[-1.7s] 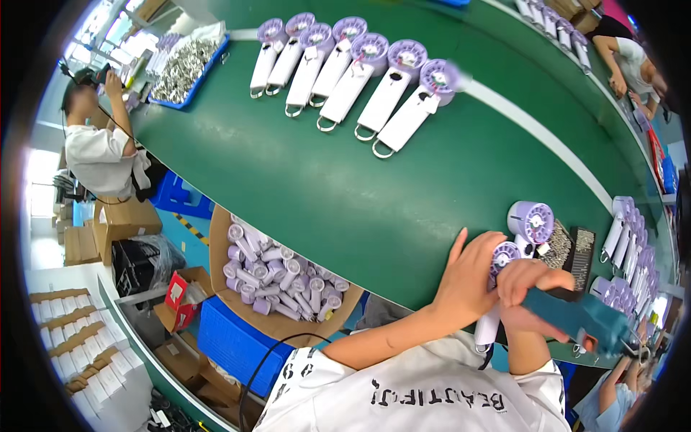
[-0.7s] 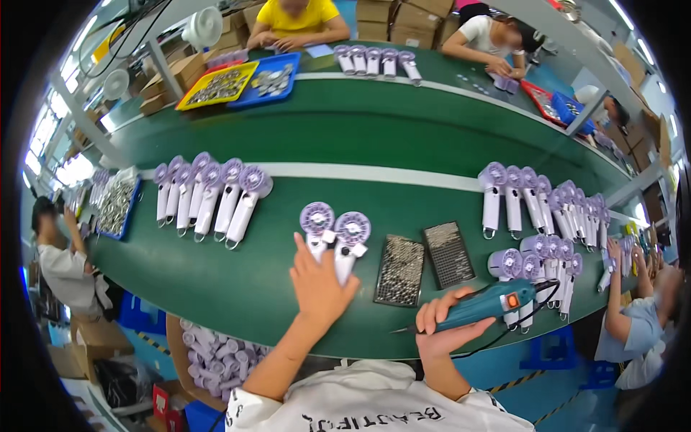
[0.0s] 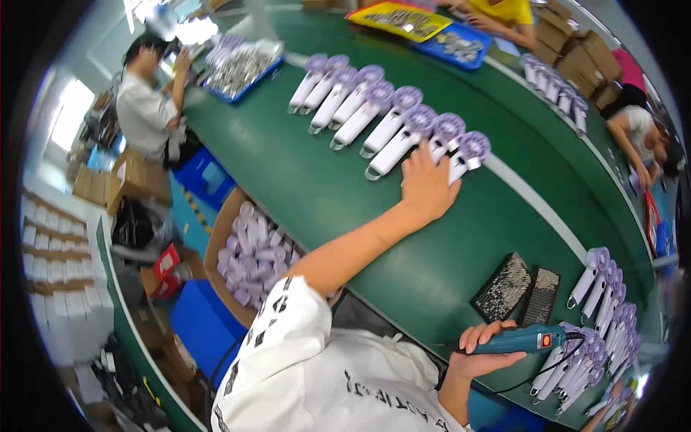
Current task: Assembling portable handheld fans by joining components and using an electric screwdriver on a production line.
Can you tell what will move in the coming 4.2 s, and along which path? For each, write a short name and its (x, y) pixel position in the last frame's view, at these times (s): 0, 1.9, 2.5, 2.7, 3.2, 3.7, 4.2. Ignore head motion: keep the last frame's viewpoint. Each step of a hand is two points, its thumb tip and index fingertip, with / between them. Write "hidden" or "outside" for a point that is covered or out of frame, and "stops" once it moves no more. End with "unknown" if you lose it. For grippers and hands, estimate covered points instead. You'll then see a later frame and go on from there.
teal electric screwdriver: (513, 340) (467, 301) (453, 295) (440, 283) (458, 302) (468, 305) (469, 289)
purple and white handheld fan: hidden hidden (265, 264) (266, 322) (421, 256) (417, 226) (437, 243)
purple and white handheld fan: hidden hidden (289, 269) (260, 275) (438, 277) (449, 263) (463, 251)
left hand: (455, 183)/(444, 159) (278, 275)/(282, 268) (283, 286)/(278, 272) (276, 290)/(287, 280) (423, 289)/(432, 284) (404, 267)/(405, 226) (423, 295)/(438, 248)
right hand: (528, 352)/(510, 319) (476, 311)/(460, 285) (458, 299)/(447, 276) (401, 288)/(411, 275) (413, 318)/(443, 299) (431, 310)/(450, 302) (446, 303)/(461, 290)

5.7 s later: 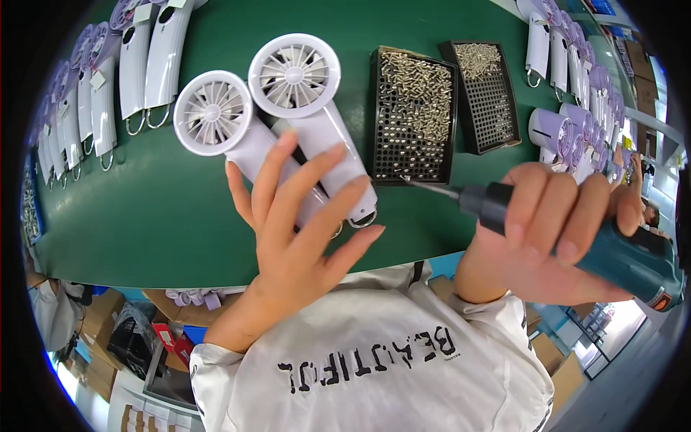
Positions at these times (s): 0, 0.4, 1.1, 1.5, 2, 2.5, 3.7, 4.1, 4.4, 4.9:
teal electric screwdriver: (583, 240) (564, 262) (517, 333) (489, 354) (559, 323) (570, 270) (433, 385) (446, 373) (341, 142) (358, 110)
purple and white handheld fan: (250, 149) (247, 142) (252, 140) (263, 132) (261, 132) (256, 138) (280, 136) (274, 128) (248, 163) (242, 154)
purple and white handheld fan: (317, 124) (319, 120) (320, 120) (328, 117) (330, 109) (323, 121) (310, 128) (310, 128) (319, 113) (305, 152)
left hand: (366, 224)/(361, 181) (376, 222)/(376, 215) (360, 217)/(361, 204) (363, 213)/(372, 190) (364, 205)/(375, 179) (374, 223)/(380, 192) (334, 221)/(338, 203) (331, 221)/(337, 208) (298, 216)/(258, 184) (234, 184)/(237, 167)
right hand: (634, 308)/(631, 223) (628, 312)/(609, 249) (540, 346)/(485, 310) (413, 350)/(434, 327) (574, 386)/(593, 326) (607, 332)/(616, 258) (378, 367)/(393, 341) (421, 366)/(417, 327) (326, 193)/(368, 133) (325, 186)/(333, 146)

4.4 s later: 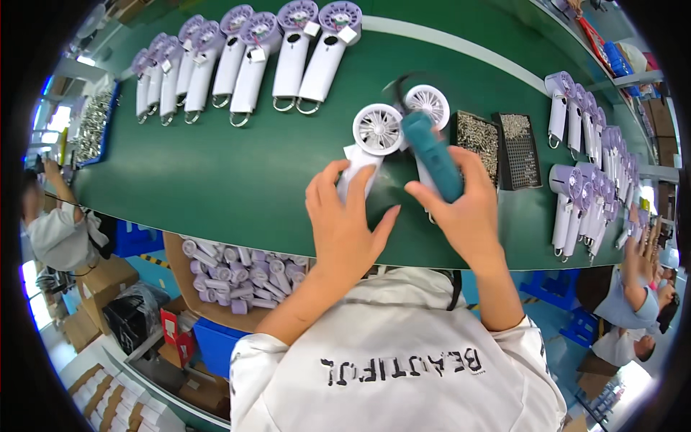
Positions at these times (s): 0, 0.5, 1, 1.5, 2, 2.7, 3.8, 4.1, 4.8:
teal electric screwdriver: (434, 157) (441, 145) (554, 176) (529, 197) (538, 184) (589, 232) (597, 232) (566, 193) (522, 147)
purple and white handheld fan: (365, 160) (356, 156) (362, 157) (368, 148) (371, 146) (354, 191) (354, 190) (368, 198) (382, 205)
purple and white handheld fan: (428, 135) (405, 163) (417, 165) (414, 160) (414, 152) (403, 185) (409, 188) (421, 187) (427, 184)
small black screw tray: (518, 151) (518, 151) (518, 151) (501, 176) (500, 168) stops
left hand: (386, 210)/(372, 173) (348, 172)/(346, 166) (417, 229)/(426, 186) (437, 227)/(433, 173) (429, 204)/(443, 164) (418, 248)/(413, 211) (423, 248)/(422, 211) (428, 249)/(430, 213) (431, 250)/(436, 215)
right hand: (420, 186)/(449, 155) (415, 187)/(419, 167) (530, 182)/(534, 180) (515, 209)/(523, 206) (530, 200)/(520, 200) (604, 274)/(597, 191) (620, 278)/(612, 197) (610, 259)/(594, 149) (577, 202)/(507, 99)

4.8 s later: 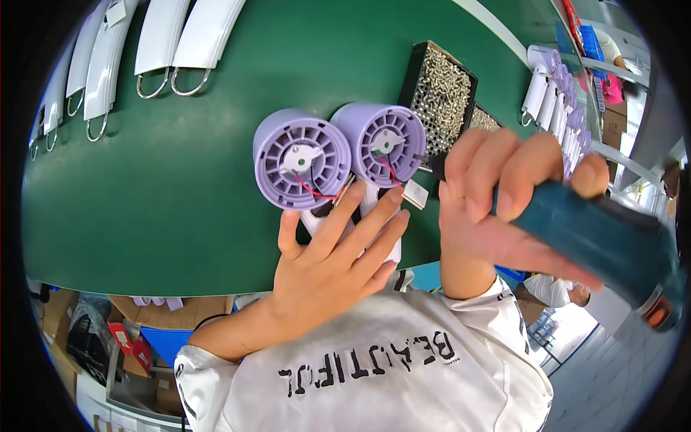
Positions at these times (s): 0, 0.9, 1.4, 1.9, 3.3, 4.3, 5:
teal electric screwdriver: (567, 232) (558, 255) (554, 246) (556, 227) (600, 280) (605, 188) (573, 242)
purple and white handheld fan: (316, 205) (279, 199) hidden hidden (310, 203) (329, 204) (277, 194)
purple and white handheld fan: (382, 184) (345, 184) hidden hidden (375, 186) (389, 183) (342, 181)
left hand: (384, 259)/(391, 221) (365, 255)/(369, 215) unknown
right hand: (590, 306)/(599, 190) (570, 291)/(588, 230) (565, 282)/(582, 220) (572, 260)/(576, 205) (624, 339)/(657, 277) (608, 281)/(586, 100) (575, 276)/(591, 214)

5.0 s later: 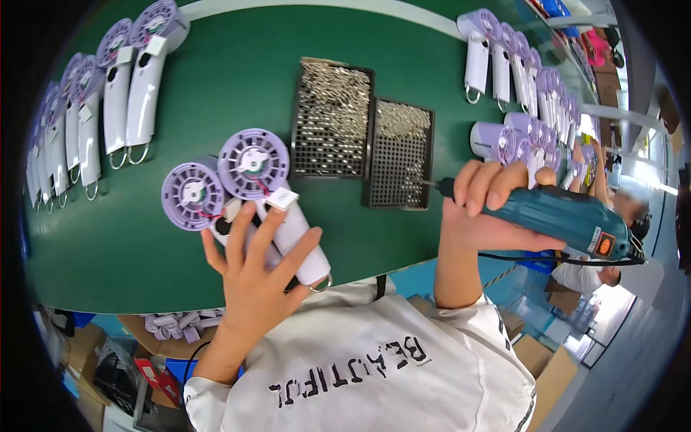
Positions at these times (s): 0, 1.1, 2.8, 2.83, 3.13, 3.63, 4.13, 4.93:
teal electric screwdriver: (545, 214) (555, 259) (554, 274) (592, 278) (543, 227) (534, 209) (531, 217) (323, 327)
purple and white handheld fan: (221, 224) (233, 223) (241, 219) (241, 219) (223, 225) (217, 231) (224, 239) (265, 236)
purple and white handheld fan: (276, 203) (292, 198) (298, 187) (298, 190) (282, 205) (272, 206) (273, 206) (314, 191)
left hand: (311, 274)/(308, 237) (305, 275)/(318, 236) (302, 268)/(324, 234) (297, 270)/(318, 237) (290, 280)/(313, 241) (288, 284)/(310, 239) (294, 292)/(316, 239) (310, 278)/(320, 247)
right hand: (564, 256)/(555, 170) (604, 313)/(604, 224) (605, 362)/(644, 222) (614, 352)/(652, 241) (560, 273)/(558, 182) (548, 252)/(526, 160) (544, 257)/(521, 165) outside/(202, 308)

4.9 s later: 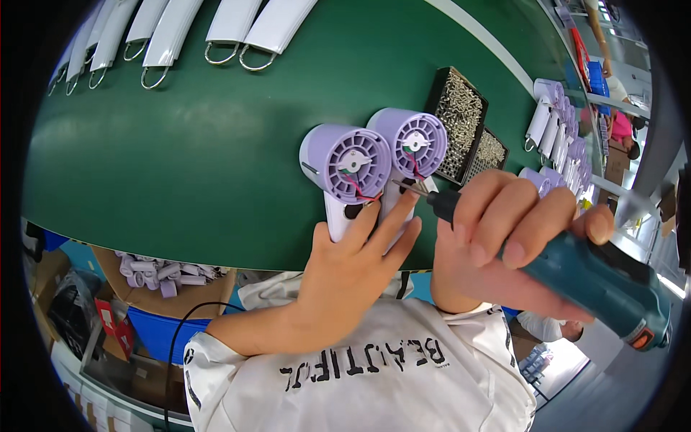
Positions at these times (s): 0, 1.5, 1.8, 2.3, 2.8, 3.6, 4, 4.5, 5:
teal electric screwdriver: (561, 265) (557, 252) (561, 277) (556, 271) (552, 300) (558, 292) (557, 297) (543, 304) (572, 289)
purple and white handheld fan: (350, 205) (327, 210) (327, 210) (327, 210) (327, 210) (413, 252) (419, 252) stops
purple and white handheld fan: (404, 178) (401, 184) (401, 184) (401, 184) (401, 184) (357, 162) (355, 160) stops
left hand: (377, 258)/(401, 231) (368, 259)/(374, 245) (364, 259)/(373, 247) (366, 261)/(370, 248) (339, 219)/(284, 107) (414, 255)/(430, 196) (420, 253)/(436, 194) (422, 256)/(440, 200) (420, 254)/(441, 198)
right hand: (587, 332)/(611, 228) (598, 270)/(590, 216) (595, 300)/(592, 250) (592, 292)/(584, 235) (582, 313)/(589, 291) (574, 322)/(579, 281) (570, 330)/(572, 284) (515, 297)/(522, 284) (569, 313)/(580, 267)

